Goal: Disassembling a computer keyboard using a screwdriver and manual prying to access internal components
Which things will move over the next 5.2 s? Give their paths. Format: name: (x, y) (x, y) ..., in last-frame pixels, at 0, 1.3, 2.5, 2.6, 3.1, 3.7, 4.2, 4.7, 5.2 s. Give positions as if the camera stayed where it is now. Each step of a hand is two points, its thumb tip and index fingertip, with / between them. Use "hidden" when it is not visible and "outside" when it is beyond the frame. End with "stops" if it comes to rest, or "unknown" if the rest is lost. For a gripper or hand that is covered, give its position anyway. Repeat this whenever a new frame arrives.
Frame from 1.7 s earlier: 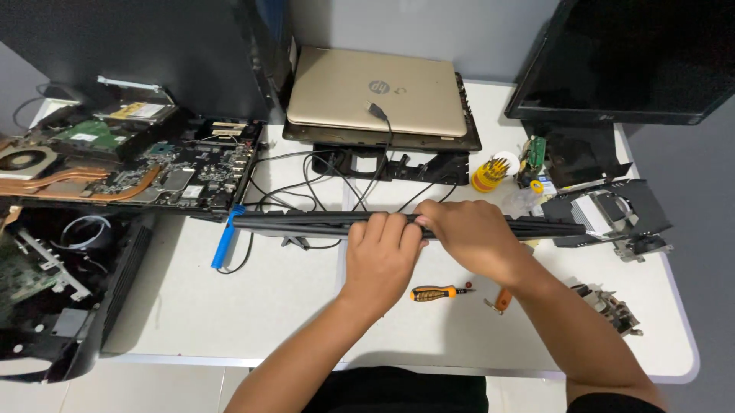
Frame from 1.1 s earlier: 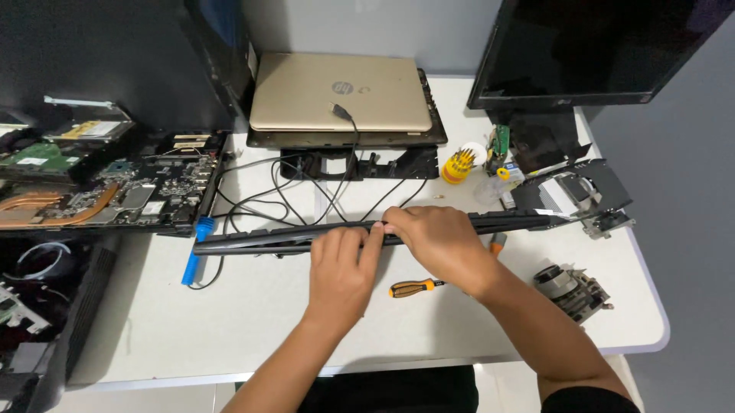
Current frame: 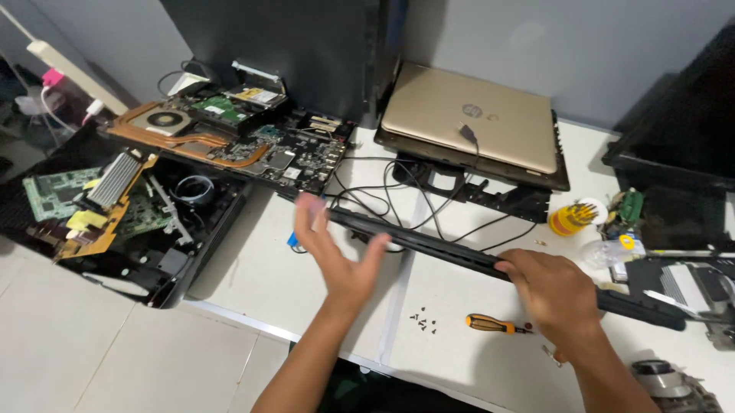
black and silver computer keyboard: (477, 262) (477, 269) (369, 240) (368, 240) (493, 269) (479, 275) (471, 276) (452, 269) (422, 234)
left hand: (384, 234)/(326, 203) (361, 243)/(334, 220) (359, 246)/(328, 222) (359, 246)/(329, 222) (360, 256)/(330, 234) (357, 260)/(305, 220) (349, 264)/(312, 231) (340, 262)/(312, 231) (284, 230)/(247, 193)
right hand: (503, 265)/(505, 267) (505, 273)/(504, 264) (362, 240)/(363, 238) (365, 241)/(353, 233) (367, 256)/(352, 241) (362, 262)/(348, 241) (360, 274)/(349, 247) (569, 338)/(588, 325) (578, 307)/(586, 287)

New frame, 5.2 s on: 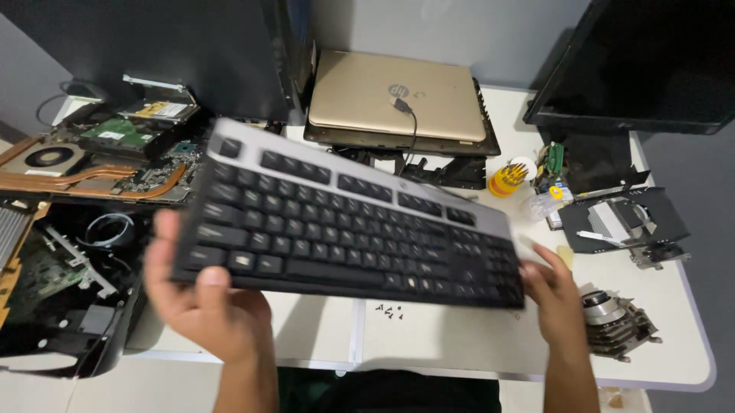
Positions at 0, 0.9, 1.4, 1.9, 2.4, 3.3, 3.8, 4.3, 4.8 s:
black and silver computer keyboard: (373, 235) (390, 105) (456, 89) (485, 103) (460, 92) (344, 157) (377, 196) (428, 152) (474, 169)
left hand: (215, 274)/(162, 242) (690, 44)/outside outside outside outside outside outside outside (549, 27)/outside
right hand: (531, 268)/(535, 247) (407, 237)/(402, 240) (410, 218)/(405, 221) (441, 220)/(434, 222) (439, 193)/(429, 194) (395, 83)/outside (438, 65)/outside (510, 37)/outside (604, 76)/outside

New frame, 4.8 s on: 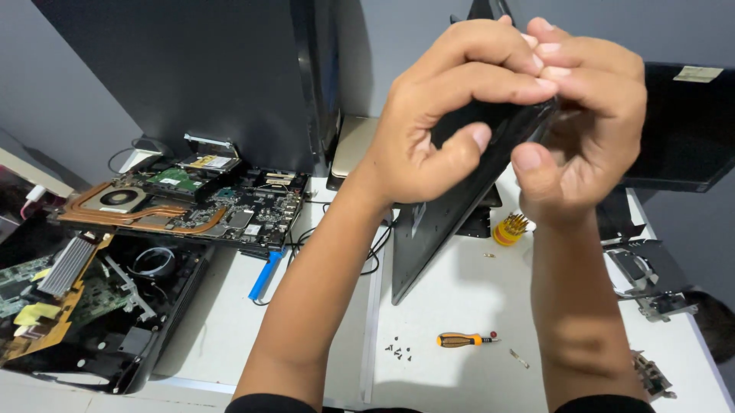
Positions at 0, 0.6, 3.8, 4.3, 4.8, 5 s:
black and silver computer keyboard: (454, 206) (444, 151) (447, 145) (466, 172) (456, 148) (457, 136)
left hand: (489, 123)/(545, 91) (488, 146)/(504, 92) (505, 243)/(487, 175) (456, 272)/(433, 209) (434, 247)/(419, 171) (442, 225)/(440, 152)
right hand: (530, 149)/(554, 77) (517, 128)/(527, 78) unknown

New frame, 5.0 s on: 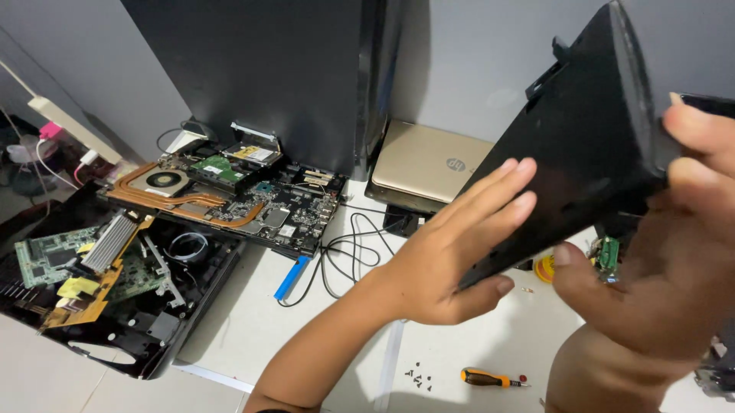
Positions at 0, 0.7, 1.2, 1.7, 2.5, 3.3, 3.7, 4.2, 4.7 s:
black and silver computer keyboard: (551, 184) (521, 226) (522, 226) (518, 228) (508, 231) (517, 233) (490, 235) (447, 314) (445, 332)
left hand: (512, 278)/(529, 201) (553, 253)/(659, 142) (558, 257)/(663, 152) (563, 264)/(657, 155) (550, 269)/(638, 149) (564, 280)/(667, 164) (524, 267)/(592, 157) (401, 287)/(309, 207) (400, 317)/(388, 281)
right hand: (566, 241)/(676, 173) (553, 244)/(676, 190) (583, 261)/(677, 183) (576, 253)/(646, 178) (475, 291)/(501, 279) (497, 282)/(528, 252) (478, 277)/(496, 250) (460, 318)/(413, 261) (407, 308)/(391, 296)

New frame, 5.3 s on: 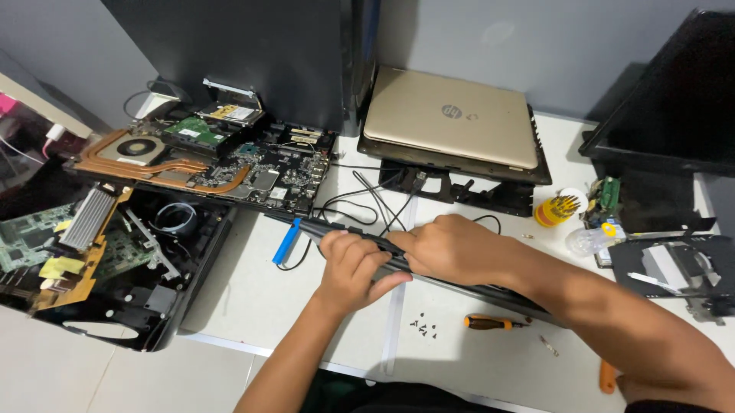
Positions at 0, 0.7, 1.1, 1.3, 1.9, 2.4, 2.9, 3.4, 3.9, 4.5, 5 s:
black and silver computer keyboard: (436, 275) (447, 283) (413, 288) (405, 282) (421, 257) (412, 235) (400, 234) (395, 240) (406, 255) (440, 256) (458, 229)
left hand: (409, 279)/(387, 259) (407, 282)/(378, 261) (391, 289)/(368, 264) (392, 287)/(365, 266) (415, 266)/(392, 244) (410, 265)/(383, 249) (400, 267)/(381, 256) (385, 270)/(370, 270) (382, 270)/(375, 265) (397, 265)/(382, 264) (437, 220)/(425, 195)
right hand: (410, 258)/(401, 244) (412, 259)/(387, 241) (395, 283)/(375, 265) (405, 290)/(398, 278) (464, 284)/(448, 266) (462, 265)/(447, 263) (445, 267)/(442, 268) (428, 282)/(439, 276) (423, 290)/(434, 277) (461, 302)/(427, 238) (488, 245)/(480, 212)

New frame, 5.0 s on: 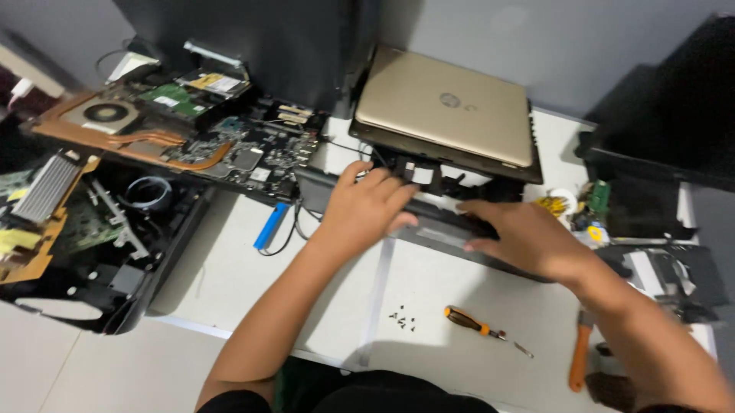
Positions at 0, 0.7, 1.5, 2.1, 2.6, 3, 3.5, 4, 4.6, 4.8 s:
black and silver computer keyboard: (442, 227) (440, 217) (511, 219) (509, 176) (499, 187) (492, 185) (495, 189) (467, 234) (425, 248) (421, 249)
left hand: (420, 217)/(410, 189) (412, 193)/(405, 175) (388, 175)/(392, 166) (373, 150)/(374, 138) (375, 152)/(378, 142) (377, 152)/(377, 141) (387, 157)/(385, 151) (341, 180)/(348, 172) (282, 237)/(276, 239) (284, 235)/(278, 238)
right hand: (472, 245)/(466, 210) (566, 254)/(572, 219) outside/(703, 157) outside (705, 225)/outside (689, 215)/(724, 192) (706, 212)/(715, 186) (602, 238)/(627, 208) (555, 251)/(560, 236) (542, 257)/(555, 241)

